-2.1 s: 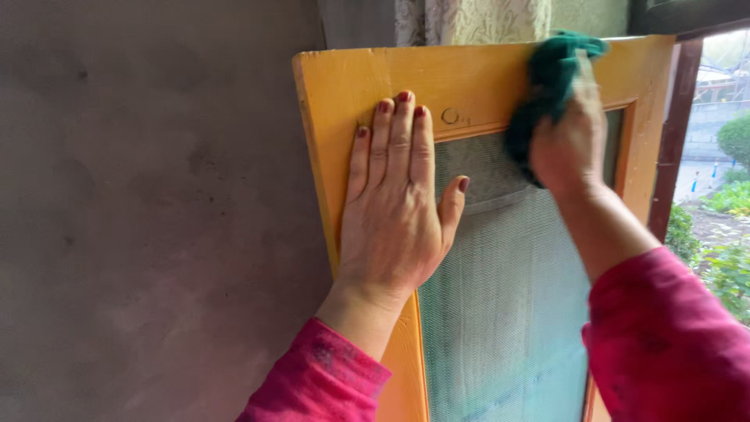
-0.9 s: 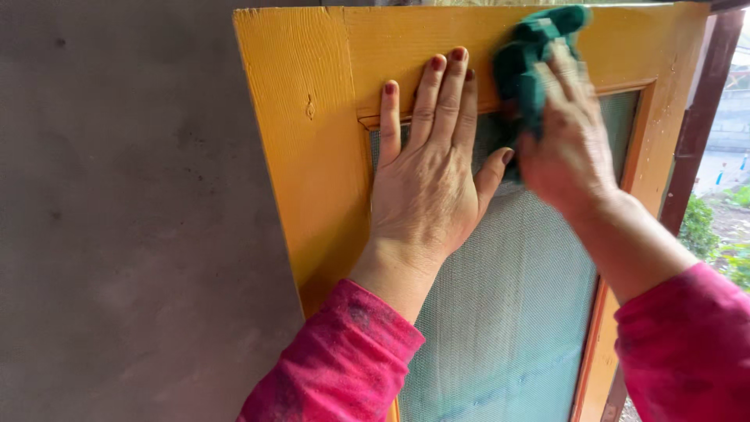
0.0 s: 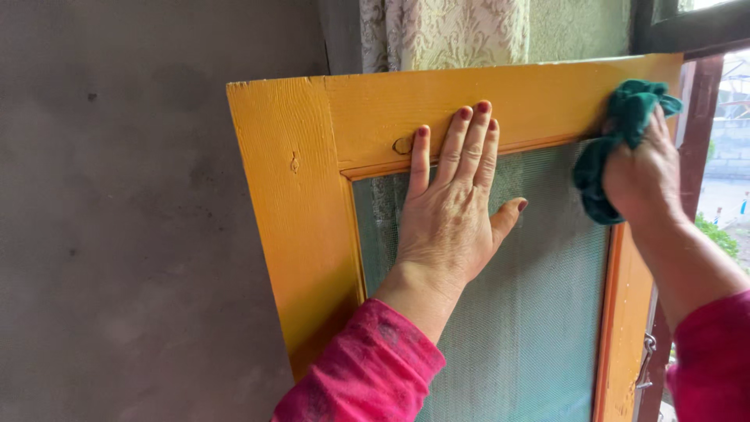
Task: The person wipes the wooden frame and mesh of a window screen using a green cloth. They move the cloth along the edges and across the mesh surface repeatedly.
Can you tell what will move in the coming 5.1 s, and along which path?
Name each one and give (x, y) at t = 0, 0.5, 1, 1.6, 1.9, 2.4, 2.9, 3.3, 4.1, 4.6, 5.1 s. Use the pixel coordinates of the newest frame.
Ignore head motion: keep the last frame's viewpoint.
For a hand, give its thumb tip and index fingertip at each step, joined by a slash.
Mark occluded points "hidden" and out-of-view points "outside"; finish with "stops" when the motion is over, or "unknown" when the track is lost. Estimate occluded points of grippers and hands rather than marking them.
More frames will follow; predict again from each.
green cloth: (621, 131) (614, 111) (586, 107) (579, 104) (594, 125) (567, 158) (513, 189) (382, 227) (420, 230) (406, 225) (575, 193)
wooden-framed green mesh window screen: (492, 311) (496, 310) (486, 315) (488, 319) (486, 325) (482, 332) (448, 355) (415, 384) (404, 395) (435, 389) (509, 371)
left hand: (523, 200)/(490, 117) (527, 202)/(504, 118) (535, 208)/(511, 123) (539, 220)/(518, 138) (531, 227)/(518, 137) (442, 219)/(445, 142) (378, 262)/(352, 187) (375, 296)/(342, 216) (367, 291)/(342, 210) (376, 292)/(342, 209) (443, 252)/(411, 176)
right hand: (616, 132)/(607, 106) (619, 129)/(643, 79) (599, 120)/(587, 95) (586, 94)/(578, 75) (592, 122)/(587, 106) (575, 133)/(573, 107) (526, 167)/(521, 155) (388, 238)/(383, 204) (442, 223)/(429, 208) (417, 229)/(414, 203) (581, 172)/(574, 158)

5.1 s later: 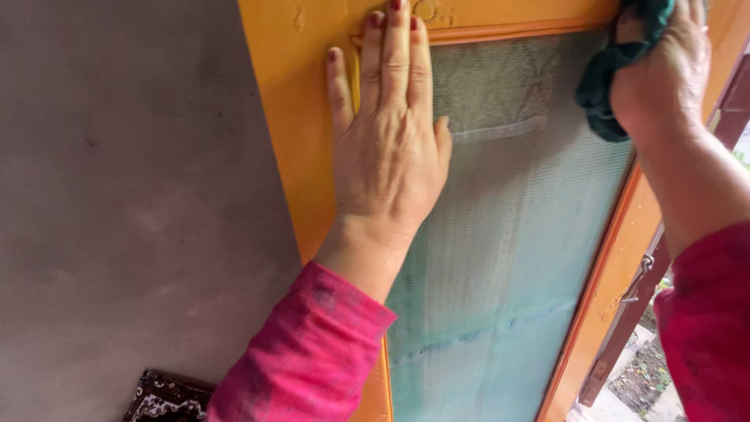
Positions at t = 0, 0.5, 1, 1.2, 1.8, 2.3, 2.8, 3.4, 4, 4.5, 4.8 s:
green cloth: (619, 61) (656, 42) (640, 37) (723, 50) (677, 117) (657, 201) (681, 175) (682, 185) (657, 245) (606, 345) (636, 274)
wooden-framed green mesh window screen: (492, 240) (510, 234) (513, 233) (530, 229) (527, 225) (520, 225) (524, 225) (514, 229) (518, 239) (495, 249) (486, 260)
left hand: (444, 122)/(412, 20) (521, 102)/(535, 3) (613, 121)/(624, 19) (606, 109)/(636, 13) (613, 199)/(621, 146) (593, 201)/(613, 155) (593, 215)/(623, 167) (591, 241)/(611, 203) (583, 265)/(602, 229) (565, 333)/(580, 295) (545, 354)/(560, 318)
right hand: (634, 32)/(630, 11) (673, 37)/(682, 1) (652, 42)/outside (741, 28)/outside (651, 148)/(683, 101) (623, 217)/(661, 176) (643, 193)/(691, 161) (649, 201)/(694, 165) (630, 255)/(660, 231) (594, 341)/(613, 324) (616, 285)/(633, 265)

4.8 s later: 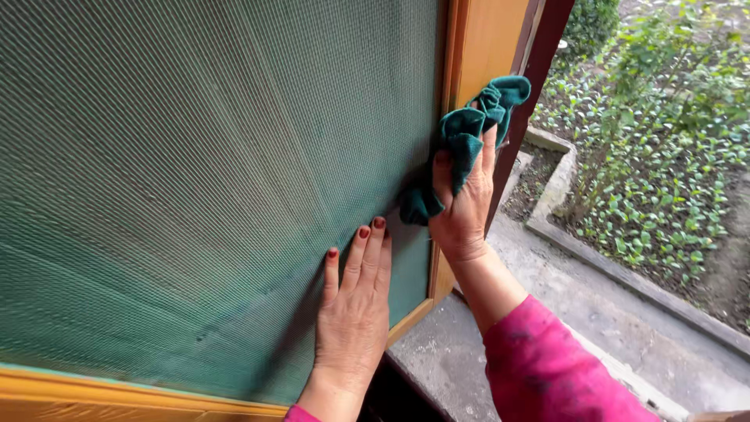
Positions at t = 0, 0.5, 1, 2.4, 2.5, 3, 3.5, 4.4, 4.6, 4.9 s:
green cloth: (469, 135) (440, 270) (438, 282) (411, 321) (428, 305) (377, 343) (359, 359) (359, 348) (350, 362) (325, 390)
wooden-framed green mesh window screen: (264, 182) (290, 212) (310, 231) (309, 245) (307, 246) (292, 254) (283, 260) (268, 288) (284, 293) (285, 305)
left hand: (376, 280)/(384, 230) (363, 322)/(374, 279) (381, 328)/(388, 295) (351, 365)/(360, 333) (348, 366)/(357, 335) (330, 387)/(337, 355) (320, 395)/(327, 361) outside/(281, 393) outside/(271, 405) outside/(257, 420)
right hand: (447, 159)/(464, 122) (450, 254)/(449, 247) (435, 276)/(450, 262) (416, 316)/(415, 306) (436, 291)/(431, 287) (380, 334)/(377, 325) (345, 355)/(358, 344) (359, 335)/(361, 330) (350, 350)/(351, 339) (319, 386)/(311, 380)

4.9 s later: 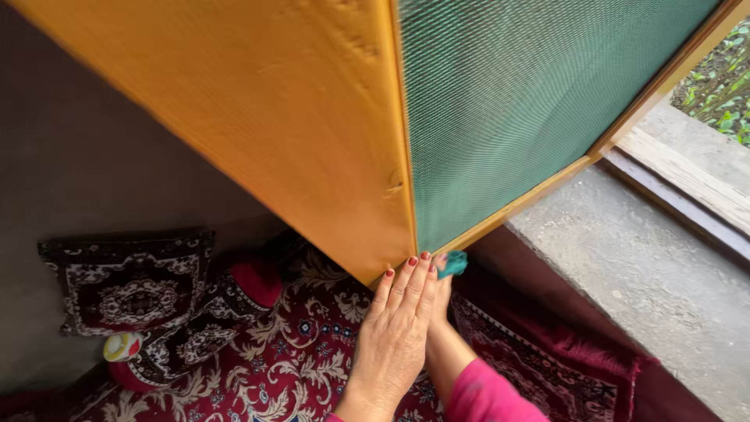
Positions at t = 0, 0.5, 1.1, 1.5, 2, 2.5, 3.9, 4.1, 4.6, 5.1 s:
green cloth: (451, 265) (453, 261) outside hidden hidden hidden hidden hidden hidden hidden
wooden-framed green mesh window screen: (492, 88) (510, 83) hidden hidden hidden hidden hidden hidden hidden hidden
left hand: (412, 309)/(429, 263) (395, 323)/(406, 275) (377, 271)/(387, 122) unknown
right hand: (445, 259)/(430, 254) (439, 256)/(438, 253) (443, 72)/outside unknown

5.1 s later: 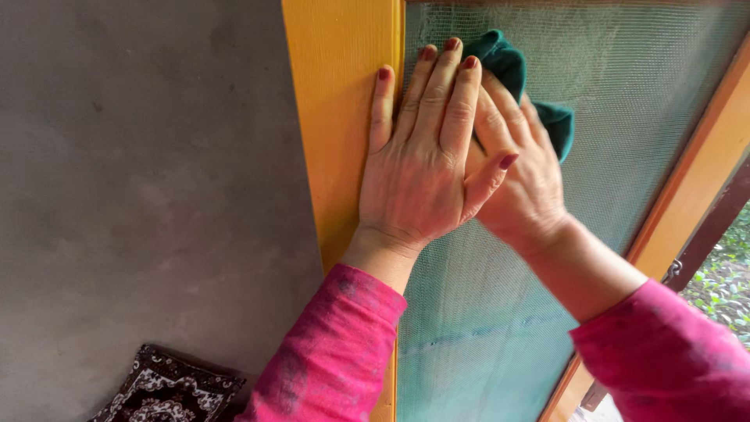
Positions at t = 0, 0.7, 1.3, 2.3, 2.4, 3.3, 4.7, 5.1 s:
green cloth: (516, 82) (552, 75) (692, 78) (640, 74) (559, 75) (537, 84) (636, 158) (455, 210)
wooden-framed green mesh window screen: (510, 223) (513, 231) (521, 232) (499, 232) (503, 227) (517, 222) (482, 253) (468, 253)
left hand: (517, 148)/(466, 57) (522, 151)/(474, 69) (531, 153)/(480, 71) (472, 164)/(470, 102) (472, 164)/(471, 100) (493, 158)/(482, 90) (446, 242)/(437, 183) (434, 268)/(414, 206)
right hand: (452, 150)/(451, 106) (516, 118)/(528, 85) (683, 115)/(713, 55) (628, 120)/(673, 48) (545, 137)/(571, 80) (511, 146)/(528, 94) (613, 197)/(652, 142) (429, 262)/(415, 223)

